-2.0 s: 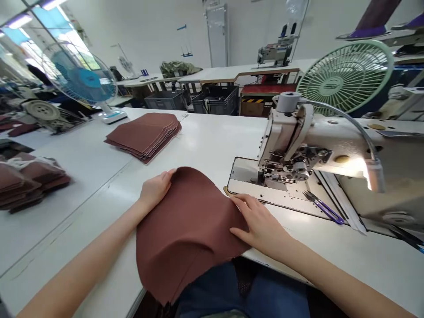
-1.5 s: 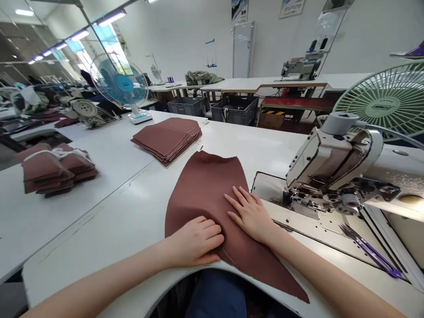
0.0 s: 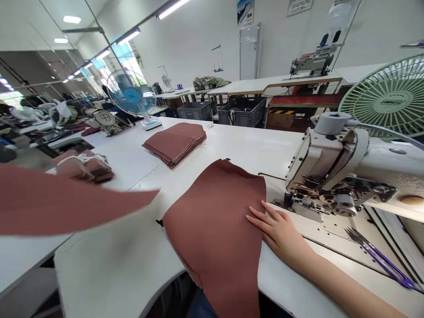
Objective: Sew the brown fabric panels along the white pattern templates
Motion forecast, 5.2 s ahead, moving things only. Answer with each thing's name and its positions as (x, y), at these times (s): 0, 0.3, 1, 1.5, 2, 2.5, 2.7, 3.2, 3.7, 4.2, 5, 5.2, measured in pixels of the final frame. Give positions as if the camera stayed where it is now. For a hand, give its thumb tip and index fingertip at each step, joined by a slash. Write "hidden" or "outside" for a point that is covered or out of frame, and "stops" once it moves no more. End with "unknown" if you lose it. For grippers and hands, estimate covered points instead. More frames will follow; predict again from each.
brown fabric panel: (215, 230) (222, 235) (234, 173) (274, 223) (269, 243) (232, 183) (230, 182) (230, 183) (227, 184) (237, 186) (287, 235) (287, 236)
white-backed panel with black zipper slit: hidden hidden (203, 225) (202, 229) (205, 229) (206, 231) (204, 231) (206, 229) (206, 229) (215, 228) (218, 227) (218, 228)
right hand: (264, 229)/(246, 218) (264, 241)/(247, 227) (261, 255)/(253, 247) (256, 284)/(249, 260) (255, 283)/(249, 262) (257, 284)/(249, 259) (256, 281)/(250, 257) (256, 278)/(251, 260) (257, 280)/(251, 260) (271, 284)/(264, 262) (273, 283)/(264, 260) (273, 281)/(265, 261)

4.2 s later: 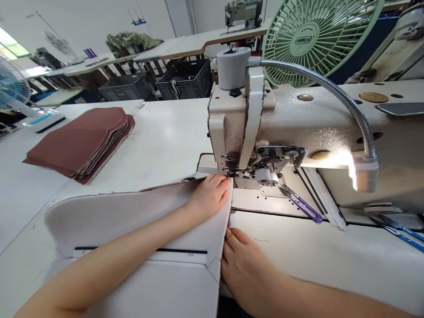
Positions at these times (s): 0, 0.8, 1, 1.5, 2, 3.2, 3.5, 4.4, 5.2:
brown fabric panel: (169, 185) (230, 219) (231, 219) (230, 221) (170, 179) (217, 286) (221, 284) (223, 248) (227, 224)
white-backed panel with black zipper slit: (139, 258) (142, 256) (142, 257) (141, 256) (144, 251) (154, 225) (156, 214) (161, 194) (158, 173)
left hand: (226, 187)/(233, 181) (227, 186)/(234, 184) (227, 186)/(232, 187) (226, 187)/(231, 187) (227, 189)/(229, 184) (188, 286)/(235, 232) (197, 258)/(233, 218) (208, 226)/(235, 210) (215, 201)/(230, 195)
right hand: (221, 276)/(214, 255) (222, 275)/(214, 253) (223, 273)/(215, 253) (223, 275)/(214, 253) (229, 269)/(222, 252) (221, 264)/(217, 250) (225, 251)/(218, 236) (242, 285)/(223, 240) (239, 225)/(228, 209)

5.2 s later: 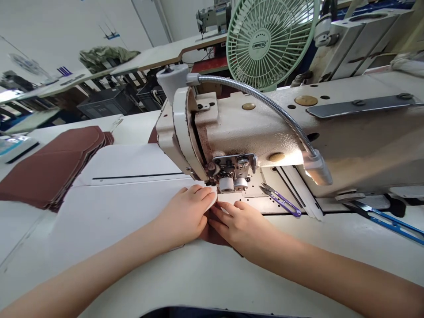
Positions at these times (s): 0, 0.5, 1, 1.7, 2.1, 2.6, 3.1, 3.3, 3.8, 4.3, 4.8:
brown fabric panel: (212, 234) (205, 217) (155, 129) (148, 128) (144, 128) (142, 127) (132, 127) (126, 125) (122, 130) (117, 129) (119, 153)
white-backed panel with black zipper slit: (132, 194) (135, 184) (132, 186) (135, 205) (138, 205) (140, 200) (145, 192) (144, 189) (147, 190) (145, 192) (122, 238)
left hand: (197, 213)/(213, 203) (180, 210)/(204, 202) (196, 205)/(207, 202) (201, 204)/(207, 206) (201, 200)/(211, 199) (201, 202)/(212, 200) (204, 198)/(214, 195) (206, 195)/(212, 196) (205, 195)/(209, 196) (199, 186)/(200, 175) (172, 240)/(180, 214)
right hand: (224, 233)/(212, 217) (226, 227)/(210, 208) (212, 216)/(209, 209) (220, 211)/(211, 211) (215, 206)/(209, 201) (226, 205)/(214, 201) (226, 199)/(215, 195) (224, 201)/(214, 196) (221, 202)/(213, 200) (219, 203)/(212, 201) (219, 209)/(211, 206)

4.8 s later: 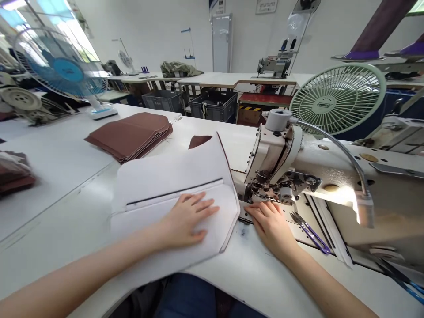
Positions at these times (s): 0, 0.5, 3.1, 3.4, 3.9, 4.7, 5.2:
brown fabric panel: (199, 141) (194, 164) (219, 186) (233, 272) (224, 247) (233, 248) (233, 252)
white-backed panel with black zipper slit: (176, 201) (152, 235) (163, 243) (166, 240) (189, 230) (189, 228) (184, 229)
narrow white strip with black edge: hidden hidden outside (245, 289) (232, 260) (234, 262) (233, 265)
left hand: (208, 221)/(220, 204) (224, 187)/(234, 183) (256, 244)/(241, 230) (241, 227)/(240, 221) (238, 211)/(232, 212) (240, 218)/(234, 223) (240, 220)/(236, 222)
right hand: (253, 213)/(245, 209) (229, 218)/(224, 212) outside (266, 249)/(257, 239) (239, 238)/(233, 225) (241, 236)/(238, 230) (241, 236)/(238, 234)

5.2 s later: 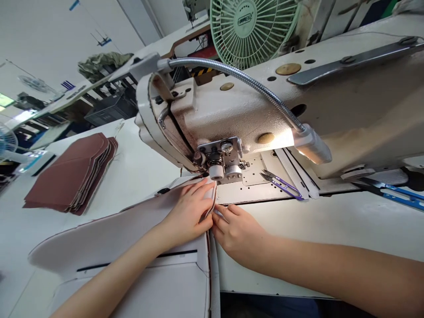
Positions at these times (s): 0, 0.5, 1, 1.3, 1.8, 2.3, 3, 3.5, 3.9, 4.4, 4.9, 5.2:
brown fabric panel: (210, 252) (214, 252) (214, 247) (215, 246) (154, 179) (154, 170) (148, 158) (147, 150) (147, 142) (146, 136) stops
white-backed panel with black zipper slit: (136, 269) (135, 274) (133, 269) (136, 269) (139, 261) (143, 247) (146, 227) (143, 219) (140, 209) (138, 198) (134, 192) (132, 193)
narrow white strip with black edge: (215, 265) (217, 275) (219, 275) (218, 278) (221, 297) (217, 294) (220, 274) (217, 264) (215, 248) (214, 234) (211, 216) (212, 213)
left hand: (208, 214)/(207, 217) (210, 210)/(205, 216) (210, 203)/(207, 213) (211, 203)/(209, 213) (211, 215)/(215, 204) (219, 307)/(220, 221) (210, 243)/(222, 208) (202, 244)/(217, 209) (207, 226)/(216, 202) (207, 210)/(211, 202) (198, 207)/(210, 195) (201, 203)/(208, 204)
right hand: (215, 230)/(215, 226) (218, 224)/(217, 223) (219, 228)/(213, 218) (219, 232)/(211, 220) (222, 236)/(215, 226) (216, 247)/(212, 230) (219, 242)/(215, 227) (218, 243)/(213, 226) (218, 241)/(211, 224) (218, 228)/(210, 216) (219, 221)/(211, 210) (221, 216)/(211, 204)

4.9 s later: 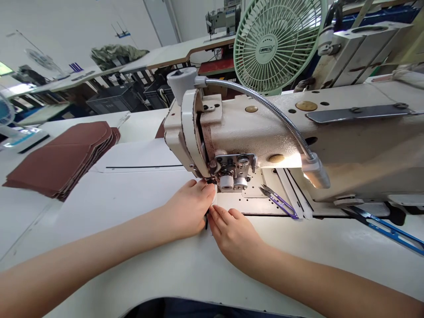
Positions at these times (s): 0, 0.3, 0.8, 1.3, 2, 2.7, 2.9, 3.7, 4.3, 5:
brown fabric panel: (160, 132) (159, 133) hidden hidden hidden (153, 122) (147, 120) (133, 123) (112, 128) (93, 174)
white-backed panel with black zipper slit: (136, 187) (135, 187) (137, 189) (137, 190) (142, 194) (145, 192) (142, 188) (149, 183) (143, 191) (91, 274)
left hand: (197, 211)/(209, 201) (200, 208)/(207, 210) (207, 198)/(210, 202) (202, 204)/(208, 201) (206, 197)/(212, 198) (206, 194)/(213, 195) (205, 196)/(215, 194) (205, 200)/(213, 201) (104, 218)/(120, 201) (34, 296)/(70, 281)
right hand: (215, 228)/(208, 216) (217, 223)/(209, 210) (210, 217)/(212, 206) (216, 222)/(209, 209) (217, 213)/(209, 204) (216, 207)/(209, 201) (218, 205)/(208, 202) (216, 208)/(200, 203) (215, 210)/(203, 207) (165, 248)/(189, 246)

